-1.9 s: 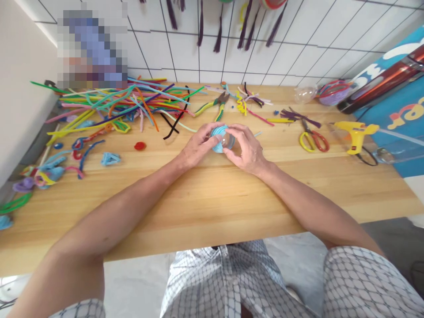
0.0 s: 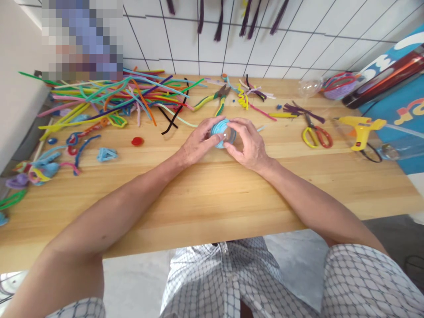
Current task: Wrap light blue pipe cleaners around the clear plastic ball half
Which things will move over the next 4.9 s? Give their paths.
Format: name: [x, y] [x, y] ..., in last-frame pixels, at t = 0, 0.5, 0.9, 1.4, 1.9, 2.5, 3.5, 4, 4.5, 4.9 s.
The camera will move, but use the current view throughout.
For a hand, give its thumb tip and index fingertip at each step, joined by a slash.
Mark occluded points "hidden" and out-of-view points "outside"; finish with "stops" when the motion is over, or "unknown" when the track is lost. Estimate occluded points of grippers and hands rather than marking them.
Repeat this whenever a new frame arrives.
light blue pipe cleaner: [260, 129] [261, 128] [261, 128] [264, 114] [221, 88] [223, 94] [217, 91] [205, 77] [200, 80] [204, 75]
yellow hot glue gun: [361, 127] [361, 127] [361, 127] [361, 127] [361, 127] [361, 127] [361, 127] [365, 124] [361, 120] [299, 95]
left hand: [224, 137]/[226, 118] [224, 136]/[226, 119] [225, 138]/[226, 118] [229, 148]/[225, 118] [230, 148]/[228, 120] [228, 148]/[225, 119] [227, 145]/[219, 121] [226, 145]/[223, 124] [226, 144]/[223, 122] [225, 141]/[224, 121]
right hand: [224, 145]/[224, 125] [225, 145]/[224, 125] [230, 141]/[224, 123] [231, 139]/[228, 120] [225, 148]/[216, 131] [226, 146]/[223, 122] [239, 129]/[238, 114] [348, 126]/[349, 136] [352, 114]/[367, 122] [279, 115]/[294, 107]

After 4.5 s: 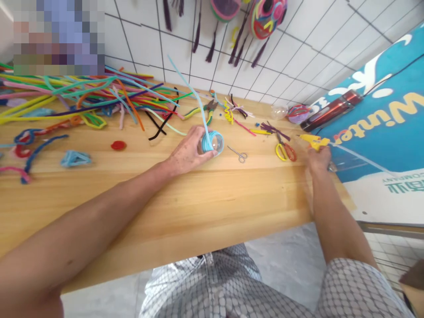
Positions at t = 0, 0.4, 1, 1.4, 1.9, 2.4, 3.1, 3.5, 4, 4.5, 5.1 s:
yellow hot glue gun: [315, 141] [277, 119] [248, 133] stops
right hand: [308, 136]/[318, 143] [259, 131]/[270, 127] [239, 141]/[245, 138] [239, 144]/[243, 138] [241, 143]/[245, 137] [240, 144]/[244, 136] [241, 145]/[245, 140] stops

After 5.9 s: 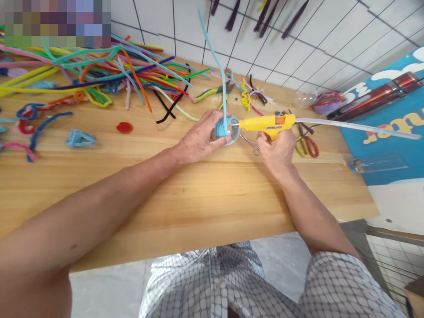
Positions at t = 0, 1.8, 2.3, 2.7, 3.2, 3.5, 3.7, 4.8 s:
light blue pipe cleaner: [221, 68] [220, 67] [221, 67] [225, 68] [274, 74] [282, 89] [282, 92] [284, 96]
yellow hot glue gun: [271, 123] [342, 139] stops
right hand: [260, 135]/[263, 129] [332, 137]/[337, 144] [321, 145]/[335, 147] [237, 109]/[238, 103] [234, 116]/[234, 115] [235, 117]/[236, 118] [235, 119]/[237, 120] [231, 119]/[235, 123]

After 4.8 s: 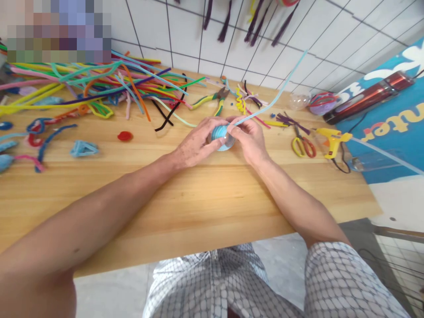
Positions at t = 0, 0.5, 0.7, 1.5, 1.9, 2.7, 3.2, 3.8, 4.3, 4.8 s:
light blue pipe cleaner: [273, 102] [260, 96] [252, 99] [239, 102] [239, 100] [239, 104] [237, 101] [236, 103] [240, 107] [251, 118]
yellow hot glue gun: [334, 139] [334, 139] [334, 139] [334, 139] [334, 139] [335, 137] [341, 86] [274, 113] stops
bunch of dark purple pipe cleaner pieces: [291, 122] [291, 122] [291, 122] [288, 120] [274, 119] [256, 99] stops
right hand: [225, 125]/[229, 128] [224, 126]/[228, 123] [228, 125]/[232, 121] [293, 133]/[290, 130] [266, 122]/[264, 121] [326, 150]/[337, 148] [324, 107]/[321, 113] [271, 121]/[271, 117] [242, 127]/[241, 121] [236, 132]/[228, 123]

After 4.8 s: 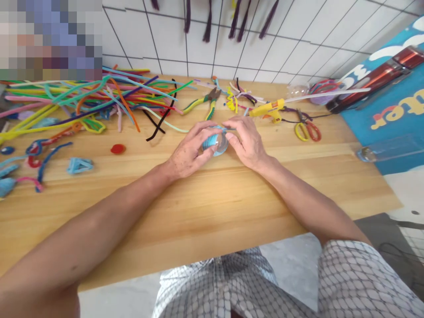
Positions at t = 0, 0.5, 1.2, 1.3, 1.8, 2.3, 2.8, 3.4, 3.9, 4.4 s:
light blue pipe cleaner: [242, 118] [227, 130] [271, 138] stops
right hand: [227, 134]/[219, 125] [228, 133]/[218, 129] [234, 140]/[217, 131] [234, 141]/[217, 132] [232, 142]/[216, 132] [236, 137]/[222, 134] stops

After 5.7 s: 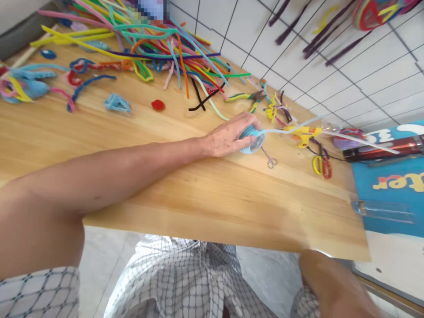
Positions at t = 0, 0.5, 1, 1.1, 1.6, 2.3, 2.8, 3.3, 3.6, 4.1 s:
light blue pipe cleaner: [288, 131] [286, 128] [300, 146] [299, 145] [295, 145] [294, 146] [292, 148] [292, 150] [293, 147] [292, 145]
left hand: [254, 140]/[257, 132] [255, 141]/[257, 134] [255, 143]/[257, 134] [255, 143]/[257, 134] [253, 139]/[259, 133] [252, 146]/[258, 131] [252, 147]/[256, 128] [251, 144]/[256, 128] [251, 149]/[255, 129] [253, 148]/[256, 128]

